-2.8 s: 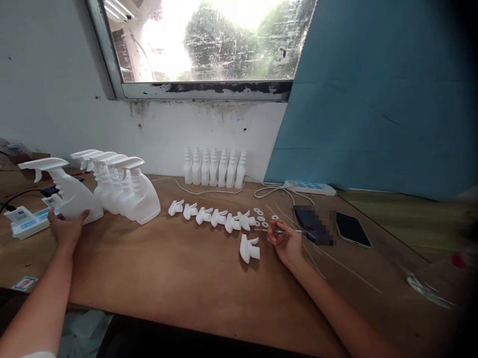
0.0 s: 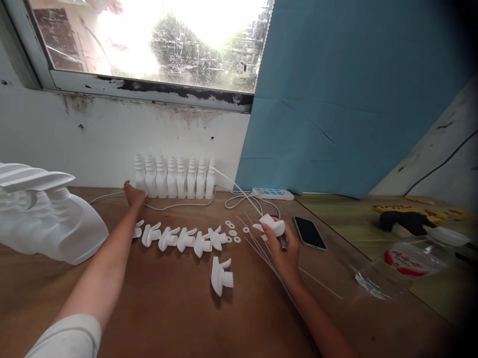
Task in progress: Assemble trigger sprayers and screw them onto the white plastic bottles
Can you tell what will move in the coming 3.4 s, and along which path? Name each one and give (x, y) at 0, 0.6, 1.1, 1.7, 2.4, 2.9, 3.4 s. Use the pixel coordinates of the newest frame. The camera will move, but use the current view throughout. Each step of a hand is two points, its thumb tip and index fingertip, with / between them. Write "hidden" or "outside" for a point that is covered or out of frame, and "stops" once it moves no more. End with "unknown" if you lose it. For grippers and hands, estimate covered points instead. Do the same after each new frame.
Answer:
white trigger sprayer head: (272, 225) (211, 270) (189, 269) (193, 273) (185, 265) (185, 267) (181, 263)
thin translucent dip tube: (238, 187) (201, 222) (246, 248) (249, 268) hidden hidden hidden
small metal tool: (282, 241) (224, 288) (224, 290) (222, 306) (276, 237) (270, 239) (256, 242)
right hand: (265, 225)/(268, 220) (212, 271)/(208, 248) (217, 270)/(203, 266) (208, 279)/(207, 276) (268, 226)/(271, 210) (254, 229)/(259, 234) (243, 236)/(243, 234)

